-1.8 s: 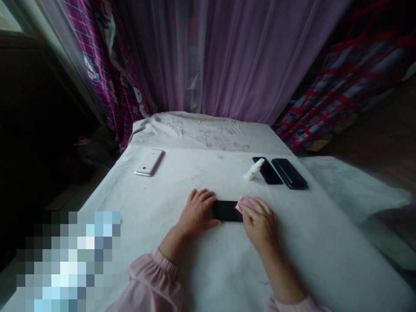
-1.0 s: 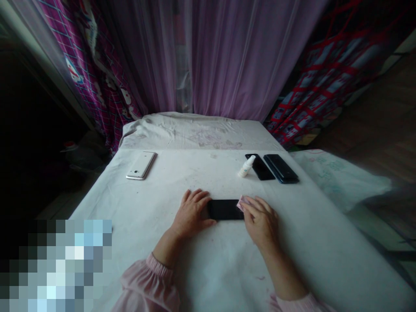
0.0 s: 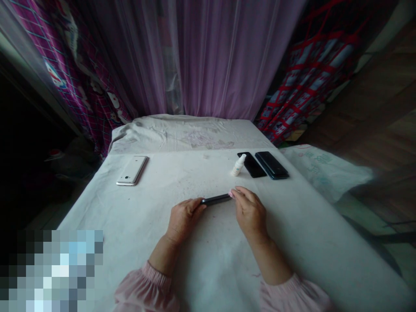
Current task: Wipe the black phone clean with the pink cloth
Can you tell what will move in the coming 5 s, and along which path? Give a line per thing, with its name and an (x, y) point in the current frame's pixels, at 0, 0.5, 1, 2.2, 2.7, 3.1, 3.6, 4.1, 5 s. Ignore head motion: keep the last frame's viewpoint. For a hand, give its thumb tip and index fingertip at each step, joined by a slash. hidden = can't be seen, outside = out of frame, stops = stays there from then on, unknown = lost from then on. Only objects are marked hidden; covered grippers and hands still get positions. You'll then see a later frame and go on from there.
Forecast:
black phone: (215, 199) (206, 200) (209, 199) (215, 195) (218, 202) (219, 208) (217, 206) (214, 205) (220, 213)
pink cloth: (232, 194) (209, 200) (213, 197) (208, 202) (245, 196) (246, 194) (230, 200) stops
left hand: (203, 205)/(205, 201) (203, 205)/(205, 202) (202, 205)/(205, 202) (203, 205)/(206, 203) (206, 211)/(208, 207) (207, 218)/(210, 210) (215, 219)/(208, 198) (210, 217)/(207, 199) (217, 227)/(211, 203)
right hand: (236, 195)/(229, 191) (211, 201)/(204, 199) (218, 197)/(208, 196) (214, 201)/(205, 199) (247, 191)/(244, 187) (246, 191)/(244, 186) (235, 194)/(229, 193) (234, 202)/(227, 200) (236, 201)/(229, 198)

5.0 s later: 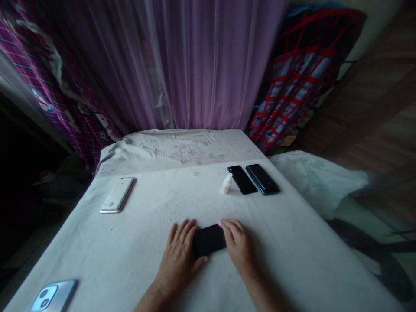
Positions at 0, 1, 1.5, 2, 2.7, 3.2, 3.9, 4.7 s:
black phone: (209, 239) (210, 237) (210, 237) (210, 236) (209, 237) (210, 238) (199, 240) (211, 239)
pink cloth: (222, 224) (224, 228) (224, 227) (227, 236) (233, 231) (227, 227) (196, 227) (239, 227)
right hand: (225, 225)/(218, 222) (228, 229)/(222, 227) (228, 228)/(221, 226) (231, 238)/(224, 236) (235, 233)/(230, 228) (222, 227)/(219, 227) (194, 226)/(188, 228) (234, 226)/(230, 223)

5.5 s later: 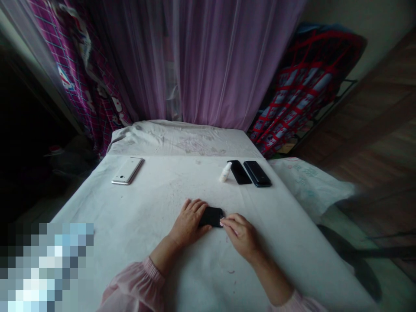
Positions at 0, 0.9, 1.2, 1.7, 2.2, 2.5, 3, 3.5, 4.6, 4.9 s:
black phone: (210, 217) (210, 217) (209, 217) (207, 216) (205, 216) (205, 216) (206, 216) (206, 216) (203, 217) (202, 217)
pink cloth: (223, 222) (221, 209) (221, 216) (221, 209) (220, 216) (219, 212) (218, 208) (220, 213) (221, 208) (211, 206)
left hand: (211, 227)/(210, 207) (211, 228)/(209, 207) (212, 227)/(209, 206) (204, 227)/(203, 207) (204, 226)/(204, 207) (204, 226)/(203, 207) (204, 226)/(203, 208) (203, 227)/(203, 208) (198, 228)/(195, 208) (199, 231)/(196, 211)
right hand: (225, 222)/(219, 221) (222, 209)/(216, 209) (224, 217)/(218, 215) (223, 208)/(217, 207) (222, 216)/(215, 216) (222, 213)/(215, 213) (220, 207)/(214, 208) (222, 214)/(216, 213) (222, 206)/(216, 206) (213, 206)/(208, 206)

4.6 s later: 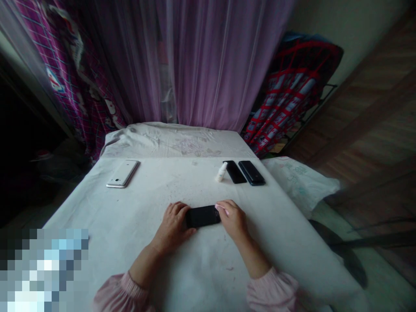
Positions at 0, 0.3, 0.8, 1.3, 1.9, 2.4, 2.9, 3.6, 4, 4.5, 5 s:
pink cloth: (218, 207) (209, 206) (214, 203) (215, 205) (215, 206) (217, 206) (215, 202) (216, 207) (220, 210) (220, 216) (218, 208)
right hand: (219, 206)/(214, 206) (210, 206)/(205, 206) (216, 202)/(211, 203) (216, 204)/(211, 205) (217, 206)/(211, 207) (219, 205)/(213, 206) (217, 203)/(211, 204) (217, 208)/(212, 208) (221, 210)/(216, 210) (222, 217)/(216, 217) (220, 206)/(215, 207)

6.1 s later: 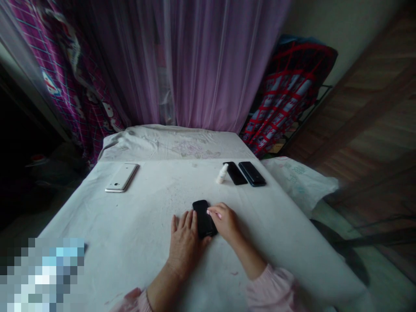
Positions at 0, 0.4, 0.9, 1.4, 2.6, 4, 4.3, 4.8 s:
black phone: (204, 218) (204, 218) (199, 218) (199, 217) (200, 218) (195, 220) (199, 218) (199, 218)
pink cloth: (211, 211) (209, 203) (217, 214) (208, 202) (210, 205) (198, 210) (208, 206) (209, 209)
left hand: (206, 233)/(199, 211) (205, 234)/(199, 213) (196, 233)/(192, 211) (192, 229)/(194, 210) (193, 230)/(193, 208) (191, 231)/(189, 212) stops
right hand: (212, 210)/(206, 211) (209, 203)/(204, 205) (217, 213)/(212, 214) (208, 202)/(203, 202) (210, 204)/(205, 204) (201, 209)/(195, 209) (209, 205)/(205, 206) (210, 209)/(205, 210)

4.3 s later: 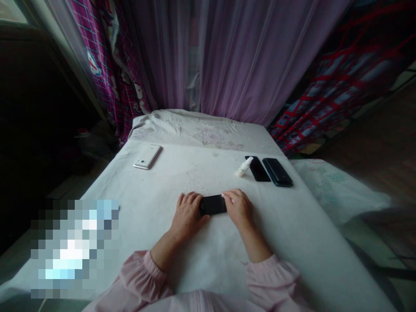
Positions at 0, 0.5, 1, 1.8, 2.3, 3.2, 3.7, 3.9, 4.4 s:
pink cloth: (224, 196) (225, 198) (226, 199) (222, 207) (218, 211) (228, 202) (215, 209) (228, 202) (221, 204)
right hand: (225, 195)/(221, 195) (226, 199)/(221, 198) (227, 199)/(222, 199) (223, 209)/(217, 206) (223, 215)/(213, 210) (229, 199)/(225, 198) (219, 208)/(214, 208) (230, 202)/(225, 201) (222, 204)/(218, 203)

